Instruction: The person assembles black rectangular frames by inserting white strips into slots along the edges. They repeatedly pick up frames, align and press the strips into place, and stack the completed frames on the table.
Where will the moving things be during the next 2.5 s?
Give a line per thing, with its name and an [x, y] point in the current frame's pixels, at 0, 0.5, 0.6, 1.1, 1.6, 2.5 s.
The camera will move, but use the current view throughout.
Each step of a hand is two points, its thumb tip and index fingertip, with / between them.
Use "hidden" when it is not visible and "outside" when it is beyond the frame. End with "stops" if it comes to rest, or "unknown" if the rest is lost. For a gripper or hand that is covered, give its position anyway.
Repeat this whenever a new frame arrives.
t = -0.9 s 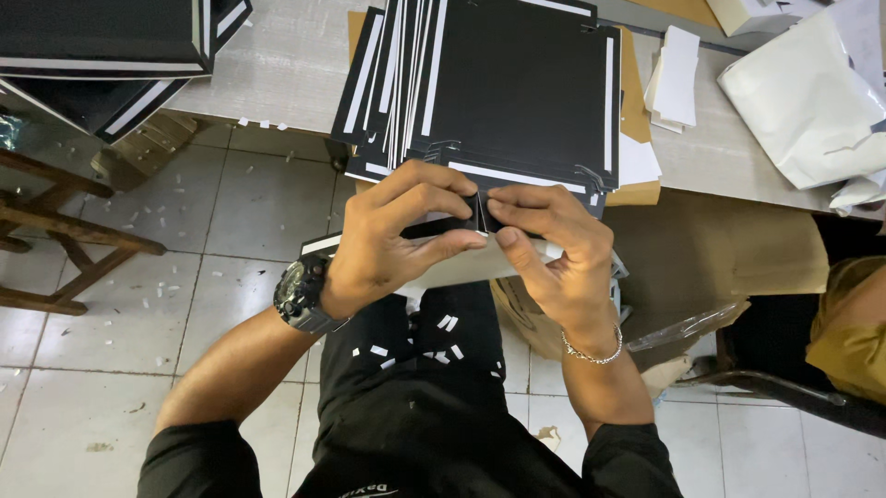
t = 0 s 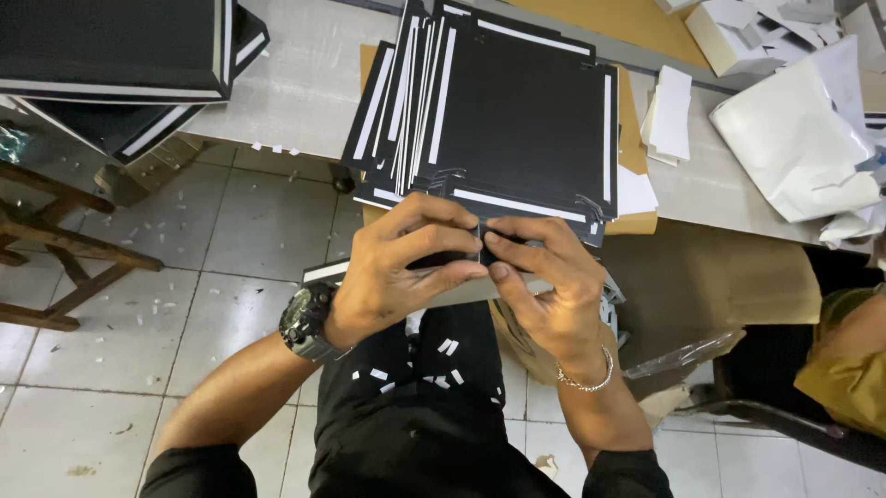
black and white folding cardboard frame: [457, 290] [449, 320] [450, 327] [439, 328] [430, 301] [456, 295]
left hand: [483, 265]/[480, 245] [489, 253]/[475, 234] [493, 256]/[480, 233] [483, 251]/[485, 218] [359, 196]/[373, 180] [461, 194]/[485, 179]
right hand: [495, 254]/[487, 238] [477, 235]/[481, 235] [478, 241]/[485, 239] [475, 235]/[485, 237] [492, 209]/[511, 168] [547, 181]/[556, 158]

